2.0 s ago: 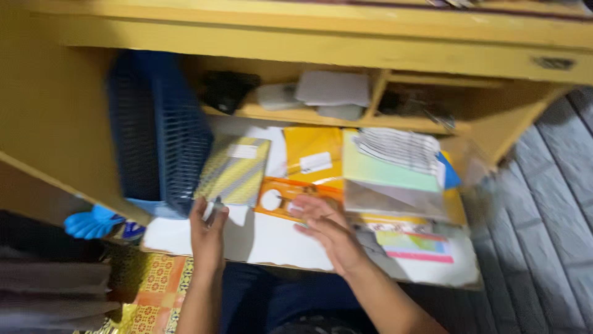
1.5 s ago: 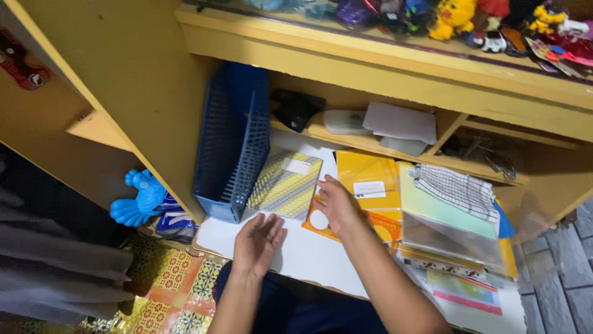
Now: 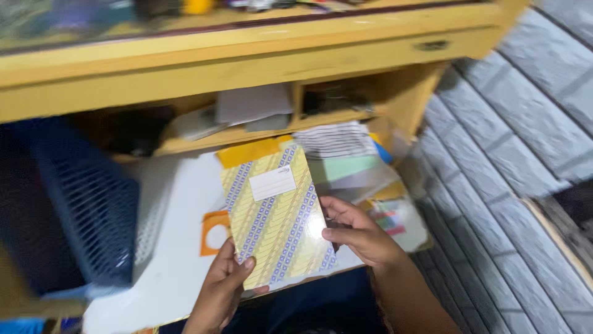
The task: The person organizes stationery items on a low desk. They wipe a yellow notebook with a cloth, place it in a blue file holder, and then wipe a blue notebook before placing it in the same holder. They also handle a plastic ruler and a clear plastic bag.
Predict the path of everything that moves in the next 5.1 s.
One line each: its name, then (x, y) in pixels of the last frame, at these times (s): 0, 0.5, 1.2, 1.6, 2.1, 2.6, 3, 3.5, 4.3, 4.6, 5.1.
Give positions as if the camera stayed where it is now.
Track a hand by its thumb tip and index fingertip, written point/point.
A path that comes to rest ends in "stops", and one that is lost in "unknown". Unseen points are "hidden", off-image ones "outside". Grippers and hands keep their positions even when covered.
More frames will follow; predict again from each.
yellow striped notebook: (276, 218) (324, 215) (260, 213) (195, 232) (203, 239) (70, 251) (22, 246) (73, 208) (111, 211) (91, 236) (72, 213)
clear plastic bag: (357, 186) (357, 186) (332, 198) (362, 193) stops
left hand: (252, 259)/(252, 232) (313, 246)/(310, 226) (251, 252)/(247, 232) (174, 261)/(180, 251) (167, 281)/(171, 260) outside outside (42, 325)/outside (64, 309)/(31, 296) outside outside
right hand: (326, 234)/(311, 206) (388, 234)/(372, 211) (369, 182)/(383, 159) (291, 227)/(288, 201) (233, 245)/(229, 215) outside outside (17, 212)/outside (61, 211)/(28, 217) outside (74, 306)/(38, 293)

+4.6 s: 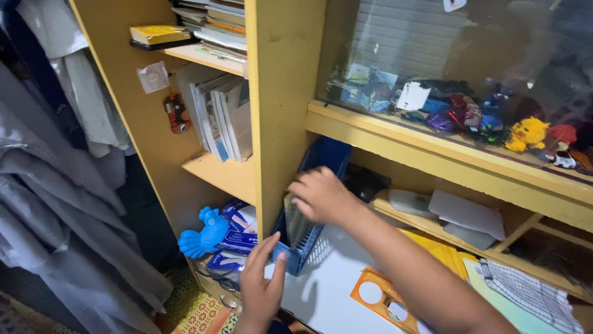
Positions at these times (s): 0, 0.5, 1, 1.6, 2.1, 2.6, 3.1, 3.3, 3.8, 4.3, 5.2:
yellow striped notebook: (296, 218) (296, 196) stops
blue notebook with snap flap: outside outside outside outside outside outside outside outside outside outside (390, 293)
white checkered cloth: (528, 297) (528, 297) (528, 297) (528, 297) (528, 297) (536, 304) (510, 294) (516, 292) (516, 292) (516, 292) (473, 282)
pastel green notebook: (505, 306) (505, 306) (505, 306) (505, 306) (540, 332) (503, 311) (444, 279) (427, 268) stops
clear plastic bag: outside outside outside outside outside outside (516, 327) (517, 312) stops
left hand: (283, 255)/(276, 235) (255, 272)/(246, 247) (410, 296)/(415, 272) outside/(542, 333) outside/(522, 314) (453, 299)/(452, 289) (396, 281)/(393, 269) (400, 285)/(399, 270) outside/(502, 329) (480, 323)/(485, 314) (367, 301)/(363, 295)
right hand: (296, 204)/(291, 191) (328, 252)/(330, 232) outside outside outside outside outside outside outside outside (461, 314)/(469, 275)

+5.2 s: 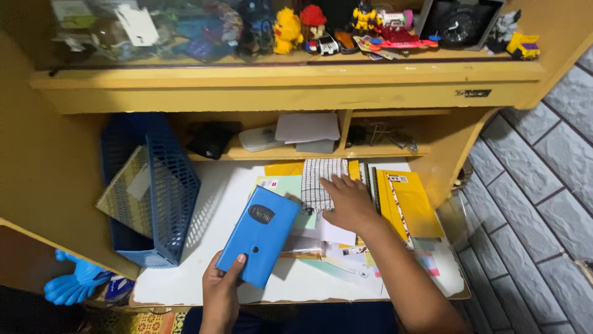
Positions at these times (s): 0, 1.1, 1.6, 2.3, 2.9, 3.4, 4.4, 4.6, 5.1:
blue notebook with snap flap: (258, 236) (317, 199) (316, 178) (310, 196) (327, 194) (314, 189) (324, 218) (294, 184) (290, 199)
white checkered cloth: (323, 183) (329, 178) (328, 187) (322, 187) (308, 203) (338, 171) (329, 176) (343, 185) (349, 171)
left hand: (242, 256)/(242, 250) (302, 210)/(302, 194) (292, 187)/(305, 186) (281, 189)/(302, 191) (281, 190)/(301, 194) (274, 185)/(295, 183) (293, 254)/(301, 215) (271, 219)/(271, 215) (265, 216)/(269, 212)
right hand: (326, 214)/(320, 177) (329, 207)/(322, 166) (323, 225)/(307, 186) (315, 225)/(301, 186) (310, 237)/(291, 204) (334, 199)/(325, 171) (344, 188)/(330, 191) (359, 175)/(344, 171) (357, 175)/(356, 163)

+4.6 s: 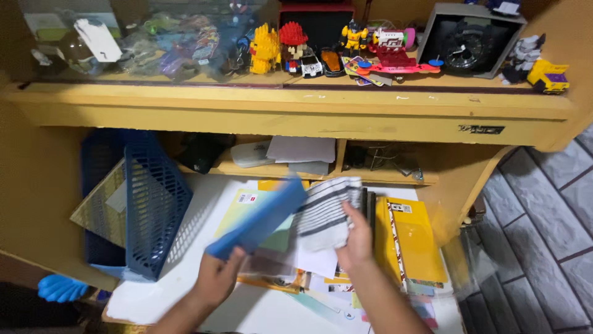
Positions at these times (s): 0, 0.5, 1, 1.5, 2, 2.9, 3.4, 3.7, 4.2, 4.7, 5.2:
blue notebook with snap flap: (258, 221) (257, 233) (276, 218) (279, 215) (289, 225) (281, 252) (265, 228) (256, 235) (271, 248) (280, 232) (260, 252)
white checkered cloth: (329, 213) (335, 199) (277, 244) (279, 244) (268, 266) (295, 242) (277, 253) (290, 239) (306, 237) (266, 281) (289, 243)
left hand: (242, 250)/(245, 244) (238, 246)/(248, 238) (239, 235)/(265, 229) (243, 239)/(270, 229) (232, 247)/(270, 242) (253, 275)/(278, 245) (222, 265)/(252, 237) (214, 259)/(238, 236) (248, 265)/(262, 247) (249, 270)/(277, 261) (240, 273)/(265, 255)
right hand: (347, 203)/(332, 197) (343, 205)/(345, 190) (287, 272)/(261, 243) (284, 278)/(261, 245) (283, 293)/(253, 264) (278, 274)/(273, 242) (274, 281)/(259, 255) (273, 280)/(269, 242) (284, 275)/(293, 233) (276, 304)/(252, 294) (282, 277)/(268, 242)

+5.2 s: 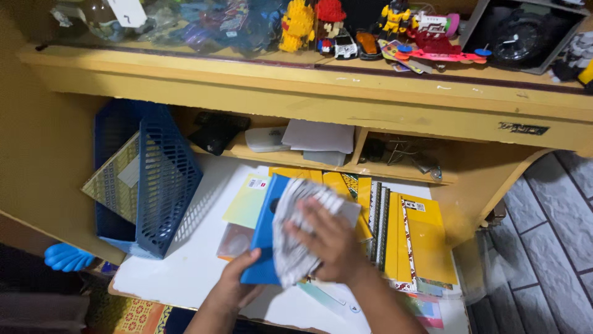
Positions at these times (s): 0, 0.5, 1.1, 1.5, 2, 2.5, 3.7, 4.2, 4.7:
blue notebook with snap flap: (276, 232) (253, 216) (300, 216) (307, 214) (304, 210) (302, 209) (297, 201) (301, 200) (294, 199)
white checkered cloth: (310, 227) (315, 219) (311, 254) stops
left hand: (256, 250)/(280, 236) (239, 235)/(260, 209) (297, 221)/(308, 204) (303, 230)/(308, 211) (300, 220)/(314, 217) (303, 220)/(316, 216) (276, 213)/(296, 208) (292, 216)/(278, 195) (248, 225)/(267, 206)
right hand: (298, 259)/(288, 223) (301, 239)/(312, 215) (304, 229)/(316, 190) (309, 221)/(327, 188) (311, 224)/(323, 188) (312, 223)/(323, 186) (345, 203)/(339, 186) (332, 227)/(321, 210) (344, 224)/(334, 205)

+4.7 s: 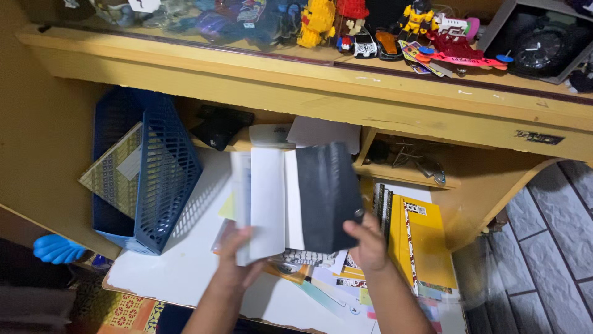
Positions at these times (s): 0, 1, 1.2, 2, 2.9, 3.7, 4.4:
blue notebook with snap flap: (296, 201) (296, 203) (298, 206) (294, 218) (301, 220) (296, 220) (289, 216)
left hand: (249, 227)/(268, 207) (286, 236)/(255, 191) (296, 246)/(255, 189) (297, 242)/(257, 196) (304, 241)/(272, 201) (301, 236)/(280, 209) (299, 235)/(276, 207)
right hand: (347, 228)/(338, 208) (331, 230)/(320, 212) (332, 222)/(322, 208) (333, 225)/(316, 211) (307, 242)/(328, 194) (302, 245)/(330, 195) (302, 241)/(300, 217)

